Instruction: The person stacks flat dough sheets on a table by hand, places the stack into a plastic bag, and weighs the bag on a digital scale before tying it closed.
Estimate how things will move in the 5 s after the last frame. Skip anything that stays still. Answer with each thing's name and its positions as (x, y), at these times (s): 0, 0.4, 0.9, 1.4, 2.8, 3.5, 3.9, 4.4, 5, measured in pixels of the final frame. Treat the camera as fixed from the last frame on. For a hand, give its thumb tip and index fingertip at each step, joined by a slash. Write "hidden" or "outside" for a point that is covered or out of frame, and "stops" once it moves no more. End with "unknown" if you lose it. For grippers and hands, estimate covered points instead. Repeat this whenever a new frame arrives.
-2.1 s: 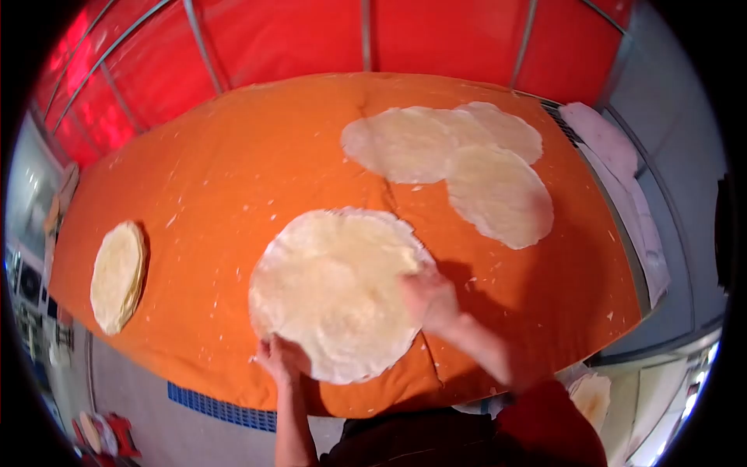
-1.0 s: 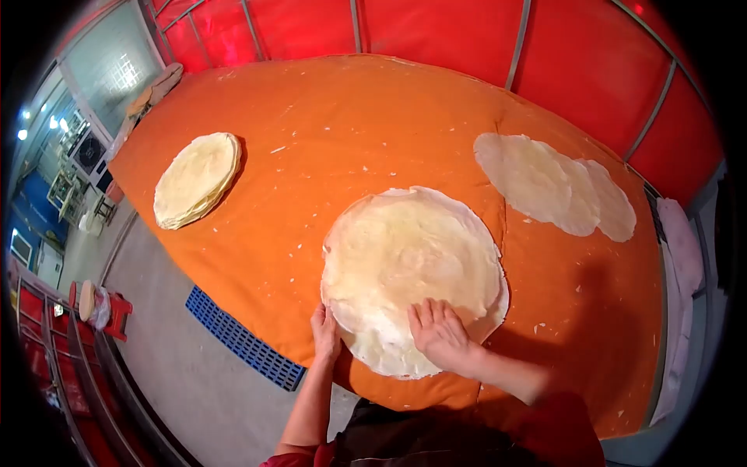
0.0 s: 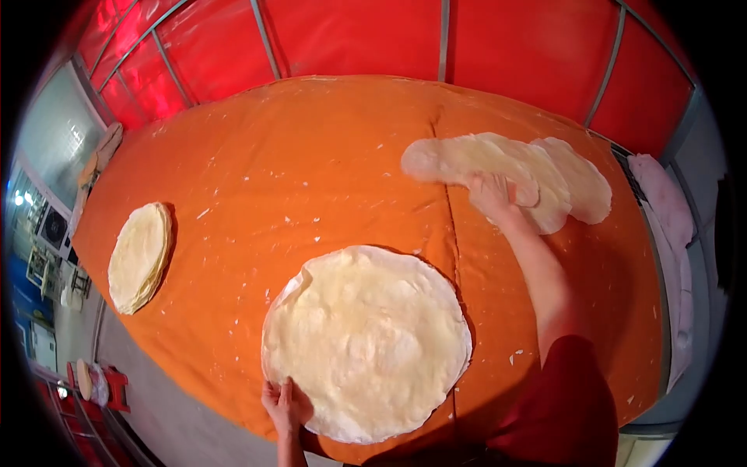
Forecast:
stack of round dough sheets: (365, 343) (369, 348) (359, 346) (366, 345) (350, 343) stops
thin round dough sheet: (469, 163) (335, 329) (345, 353) hidden hidden hidden hidden hidden hidden
thin round dough sheet: (540, 187) (540, 187) (540, 187) (540, 187) (520, 322) (513, 335) (514, 333) hidden hidden
thin round dough sheet: (582, 182) (582, 182) (582, 182) (582, 182) (578, 188) (542, 327) (532, 345) (513, 343) (520, 347)
left hand: (289, 381)/(283, 374) (285, 379)/(282, 370) (281, 381)/(281, 372) (289, 386)/(280, 372) (486, 376)/(473, 356) (468, 367)/(473, 363) (483, 371)/(472, 359) (443, 368)/(433, 343) (443, 349)/(438, 352)
right hand: (474, 189)/(469, 186) (342, 378)/(318, 373) (321, 399)/(318, 367) (504, 246)/(504, 238) (577, 218)/(575, 215) (498, 399)/(492, 382) (473, 410)/(492, 381) (513, 412)/(514, 397) (519, 411)/(519, 395)

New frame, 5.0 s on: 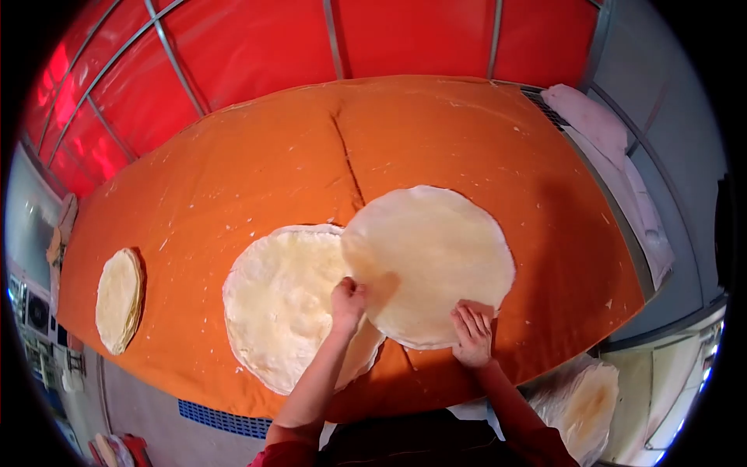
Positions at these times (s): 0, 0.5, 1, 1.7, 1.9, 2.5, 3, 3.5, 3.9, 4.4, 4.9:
stack of round dough sheets: (298, 306) (298, 306) (307, 310) (321, 309) (321, 311) (253, 344) (195, 321) (136, 299) (138, 303) (125, 302) (114, 299)
thin round dough sheet: (428, 265) (332, 263) (263, 325) hidden hidden hidden hidden hidden hidden hidden hidden
left hand: (364, 288)/(360, 292) (278, 278)/(269, 255) (240, 344)/(227, 340) (240, 352)/(241, 338) (239, 348)/(244, 340) (179, 367)/(181, 359) (129, 329)/(126, 316) (103, 328)/(103, 328) (102, 318)/(101, 314) (91, 314)/(100, 309) (95, 325)/(98, 313)
right hand: (463, 332)/(455, 315) (438, 306)/(433, 285) (362, 360)/(349, 346) (387, 297)/(384, 288) (382, 311)/(385, 289) (294, 363)/(298, 343) (188, 328)/(194, 301) (131, 270)/(133, 259) (128, 277)/(137, 265) (114, 279)/(117, 257) (96, 338)/(92, 322)

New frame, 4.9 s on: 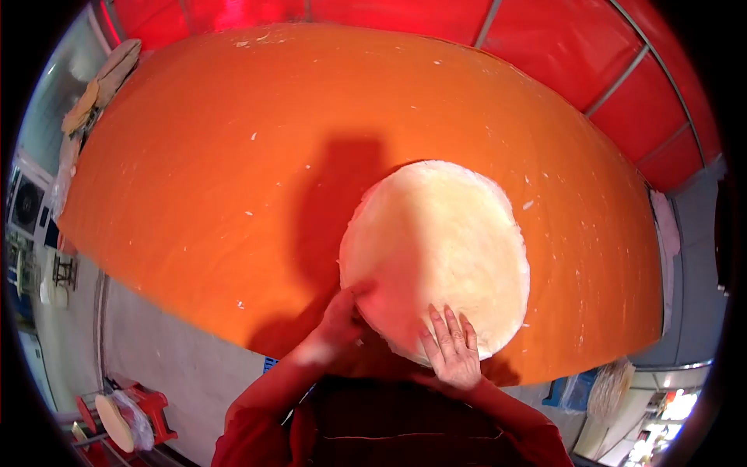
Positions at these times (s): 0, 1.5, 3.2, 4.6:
left hand: (369, 320)/(373, 288) (379, 277)/(381, 251) (553, 439)/(558, 434) (633, 365)/(624, 362)
right hand: (421, 358)/(429, 327) (518, 269)/(515, 252) outside (618, 410)/(615, 413)

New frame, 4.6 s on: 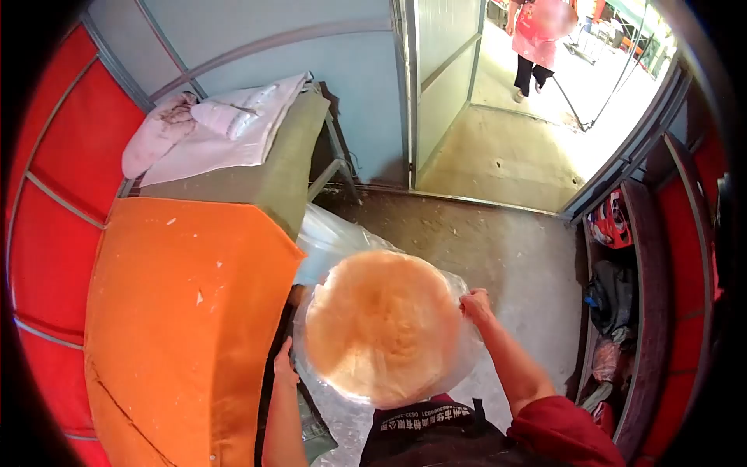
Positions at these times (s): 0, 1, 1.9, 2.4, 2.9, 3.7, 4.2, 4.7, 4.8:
clear plastic bag of dough sheets: (383, 327) (378, 333) (366, 327) (363, 329) (354, 342) hidden hidden outside outside
left hand: (292, 339)/(292, 348) (297, 408)/(301, 405) (294, 349)/(291, 344) (308, 335)/(314, 351) (339, 384)/(336, 388) unknown
right hand: (456, 297)/(464, 298) (441, 408)/(441, 403) (412, 369)/(406, 370) (417, 328)/(421, 347) (421, 317)/(429, 334) unknown

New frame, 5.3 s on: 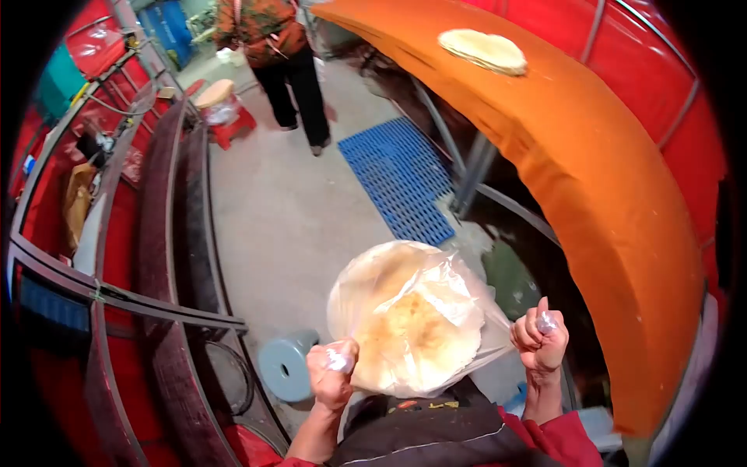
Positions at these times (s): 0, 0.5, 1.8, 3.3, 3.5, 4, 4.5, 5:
clear plastic bag of dough sheets: (411, 321) (268, 148) (255, 22) (216, 30) (205, 30) (184, 45) (176, 57) (180, 64)
left hand: (353, 368)/(339, 375) (209, 194)/(208, 193) (241, 26)/(240, 29) (204, 35)/(207, 35) (194, 35)/(197, 36) (174, 45)/(178, 45) (171, 53)/(175, 53) (186, 61)/(180, 63)
right hand: (553, 299)/(543, 340) (289, 71)/(298, 79) (285, 8)/(282, 11) (227, 17)/(228, 18) (214, 16)/(216, 17) (187, 32)/(189, 33) (171, 50)/(173, 51) (177, 55)/(174, 56)

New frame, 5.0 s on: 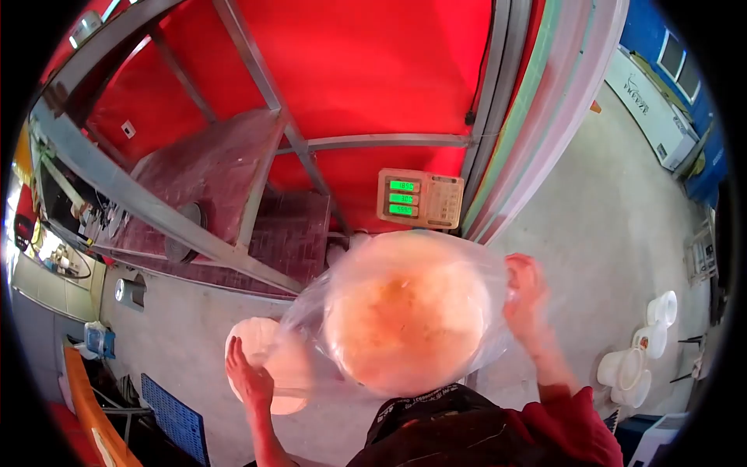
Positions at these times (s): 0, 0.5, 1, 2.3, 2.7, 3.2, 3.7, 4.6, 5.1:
clear plastic bag of dough sheets: (405, 313) (390, 323) (400, 309) (406, 313) (404, 316) (404, 315) (404, 315) hidden hidden
left hand: (260, 366)/(239, 340) (311, 357)/(301, 335) (323, 288)/(332, 260) (333, 363)/(325, 344) (375, 389)/(344, 369) (320, 456)/(308, 453) outside (164, 458)/(165, 459) (119, 455)/(122, 458)
right hand: (516, 289)/(511, 266) (518, 391)/(527, 335) (441, 273)/(441, 239) (493, 346)/(503, 325) (461, 377)/(477, 353) (547, 329)/(548, 335) (273, 428)/(267, 415) (150, 377)/(151, 370) (115, 390)/(115, 386)

